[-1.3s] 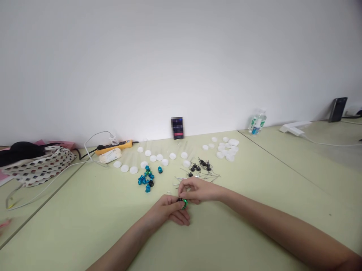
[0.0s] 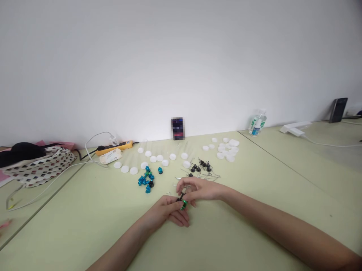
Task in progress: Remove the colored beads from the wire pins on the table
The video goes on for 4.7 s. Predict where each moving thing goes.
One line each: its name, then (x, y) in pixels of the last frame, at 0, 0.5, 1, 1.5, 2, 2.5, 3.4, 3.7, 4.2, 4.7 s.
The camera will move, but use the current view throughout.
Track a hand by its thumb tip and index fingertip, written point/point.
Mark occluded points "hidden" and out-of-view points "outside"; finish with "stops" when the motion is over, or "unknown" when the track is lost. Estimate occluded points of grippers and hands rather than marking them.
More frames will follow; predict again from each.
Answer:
green bead: (184, 204) (186, 206) (186, 208) (185, 207) (177, 196) hidden hidden hidden hidden hidden
wire pin with black cap: (180, 198) (181, 200) (181, 202) (180, 204) (174, 191) hidden hidden (187, 175) (189, 174) (191, 173)
left hand: (184, 202)/(188, 212) (185, 203)/(190, 210) (186, 204)/(189, 222) (189, 209)/(191, 211) (177, 191)/(181, 190) (177, 180)/(177, 196) (184, 166)/(181, 181) (185, 166)/(185, 178) (193, 173)/(186, 183) (190, 171)/(189, 176)
right hand: (184, 201)/(179, 196) (182, 201)/(181, 198) (184, 197)/(184, 198) (183, 199)/(183, 202) (180, 183)/(182, 191) (179, 190)/(181, 204) (188, 173)/(190, 191) (189, 168)/(195, 184) (181, 200)/(184, 205) (196, 164)/(200, 175)

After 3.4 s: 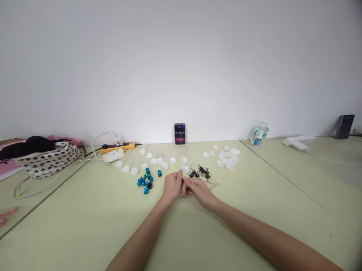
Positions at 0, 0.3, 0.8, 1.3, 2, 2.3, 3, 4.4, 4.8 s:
blue bead on wire pin: (159, 173) (159, 173) (159, 173) (159, 173) (159, 173) (159, 173) hidden (180, 171) (178, 176)
left hand: (182, 171)/(179, 185) (184, 170)/(183, 183) (191, 178)/(183, 187) (188, 176)/(187, 180) (134, 170)/(137, 171) (139, 170)/(141, 171) (145, 171)/(144, 172) (177, 167)/(179, 166) (179, 170)/(183, 169)
right hand: (186, 178)/(186, 195) (187, 173)/(192, 189) (177, 204)/(180, 209) (194, 170)/(198, 181) (193, 178)/(191, 180) (180, 177)/(178, 172) (149, 171)/(149, 171) (180, 167)/(177, 165) (180, 175)/(177, 169)

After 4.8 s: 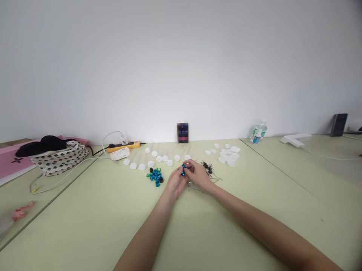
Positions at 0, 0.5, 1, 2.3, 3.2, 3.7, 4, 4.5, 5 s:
left hand: (184, 165)/(189, 164) (189, 175)/(190, 166) (193, 180)/(195, 167) (183, 165)/(185, 172) (179, 165)/(183, 174) (178, 166)/(181, 174) (177, 165)/(180, 174) (179, 165)/(180, 173) (181, 166)/(183, 173)
right hand: (186, 170)/(183, 165) (190, 168)/(186, 168) (186, 176)/(186, 172) (182, 165)/(184, 170) (182, 168)/(183, 169) (181, 170)/(181, 168) (182, 168)/(182, 169) (182, 169)/(181, 166) (184, 169)/(184, 167)

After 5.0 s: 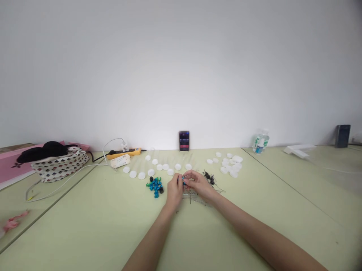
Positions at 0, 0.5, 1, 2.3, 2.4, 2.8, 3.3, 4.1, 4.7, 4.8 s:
left hand: (182, 176)/(184, 183) (188, 180)/(190, 176) (187, 179)/(189, 175) stops

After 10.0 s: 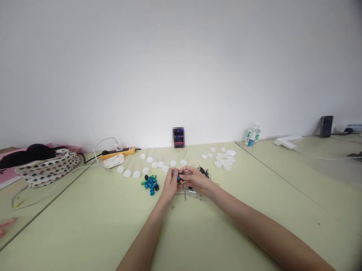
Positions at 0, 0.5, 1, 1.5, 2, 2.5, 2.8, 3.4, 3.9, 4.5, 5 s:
left hand: (178, 170)/(180, 174) (177, 170)/(177, 176) (178, 170)/(178, 180) (176, 171)/(177, 182) (176, 170)/(176, 180) (176, 169)/(174, 183) (177, 170)/(171, 184) (183, 174)/(183, 176) (181, 171)/(180, 185) (181, 171)/(180, 181) (182, 171)/(181, 179)
right hand: (180, 176)/(181, 174) (181, 166)/(181, 177) (180, 169)/(183, 180) (178, 172)/(181, 184) (178, 172)/(181, 183) (173, 180)/(178, 191) (171, 190)/(179, 198) (184, 166)/(186, 175) (178, 171)/(181, 182) (182, 168)/(185, 176) (182, 167)/(185, 175)

